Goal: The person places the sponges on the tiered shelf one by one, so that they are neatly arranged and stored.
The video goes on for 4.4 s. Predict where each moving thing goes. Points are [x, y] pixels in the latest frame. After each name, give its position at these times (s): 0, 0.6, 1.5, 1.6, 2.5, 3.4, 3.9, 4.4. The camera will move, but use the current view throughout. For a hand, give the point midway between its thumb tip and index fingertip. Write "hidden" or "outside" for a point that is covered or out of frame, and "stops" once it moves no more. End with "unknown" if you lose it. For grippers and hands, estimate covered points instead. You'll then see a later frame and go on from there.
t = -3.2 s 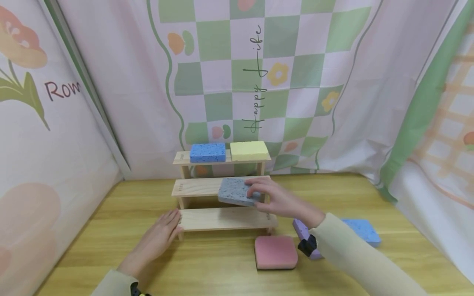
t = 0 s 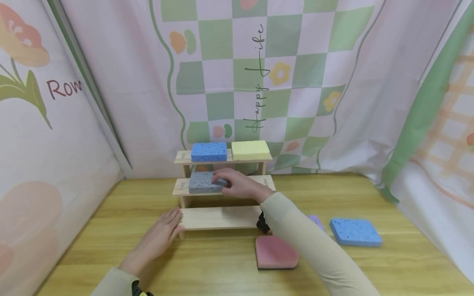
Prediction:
right hand: [226, 186] [227, 185] [249, 189] [252, 190] [282, 196] [310, 213] [332, 214] [351, 214]

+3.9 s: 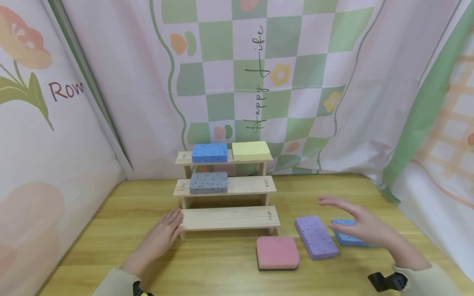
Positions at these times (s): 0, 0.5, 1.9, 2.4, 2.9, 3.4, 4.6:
blue sponge: [355, 234] [355, 234] [353, 233] [353, 233] [353, 231] [350, 226] [325, 199]
right hand: [333, 214] [352, 214] [364, 236] [364, 234] [365, 231] [363, 225] [337, 202]

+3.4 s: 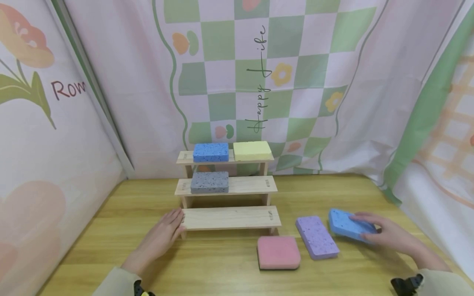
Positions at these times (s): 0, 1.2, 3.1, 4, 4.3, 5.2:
blue sponge: [353, 227] [328, 201] [263, 183] [252, 181] stops
right hand: [364, 225] [339, 202] [275, 184] [263, 183] stops

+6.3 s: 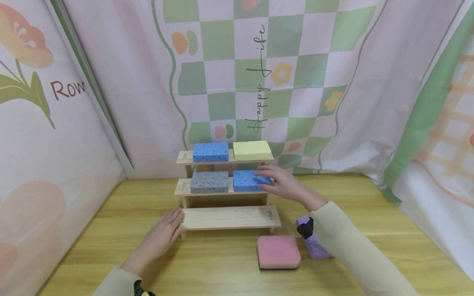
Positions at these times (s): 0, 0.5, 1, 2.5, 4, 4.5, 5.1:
purple sponge: [313, 242] [313, 242] [313, 242] [317, 237] [318, 232] [314, 221] [298, 212]
right hand: [267, 180] [281, 183] [299, 194] [325, 236] [328, 234] [326, 225] [311, 218]

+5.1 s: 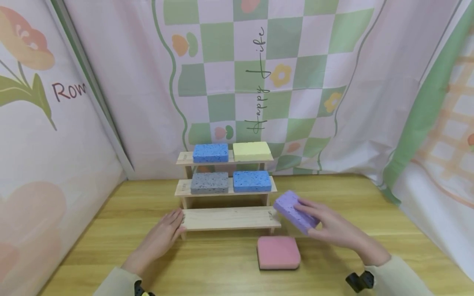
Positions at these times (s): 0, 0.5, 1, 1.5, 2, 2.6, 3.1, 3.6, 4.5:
purple sponge: [297, 212] [281, 213] [261, 217] [242, 220] [230, 221] [220, 220] [212, 220] [209, 217] [208, 216]
right hand: [310, 218] [296, 219] [278, 224] [258, 227] [246, 226] [234, 225] [226, 226] [225, 222] [223, 221]

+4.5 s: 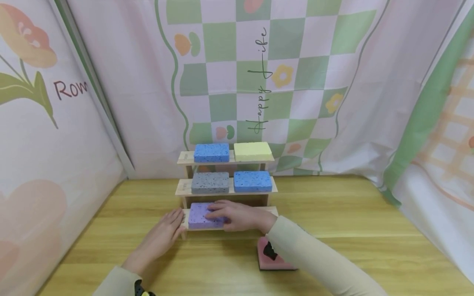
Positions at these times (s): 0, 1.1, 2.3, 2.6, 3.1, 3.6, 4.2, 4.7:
right hand: [224, 221] [254, 229] [294, 254] [297, 257] [298, 258] [299, 258] [299, 257] [297, 253]

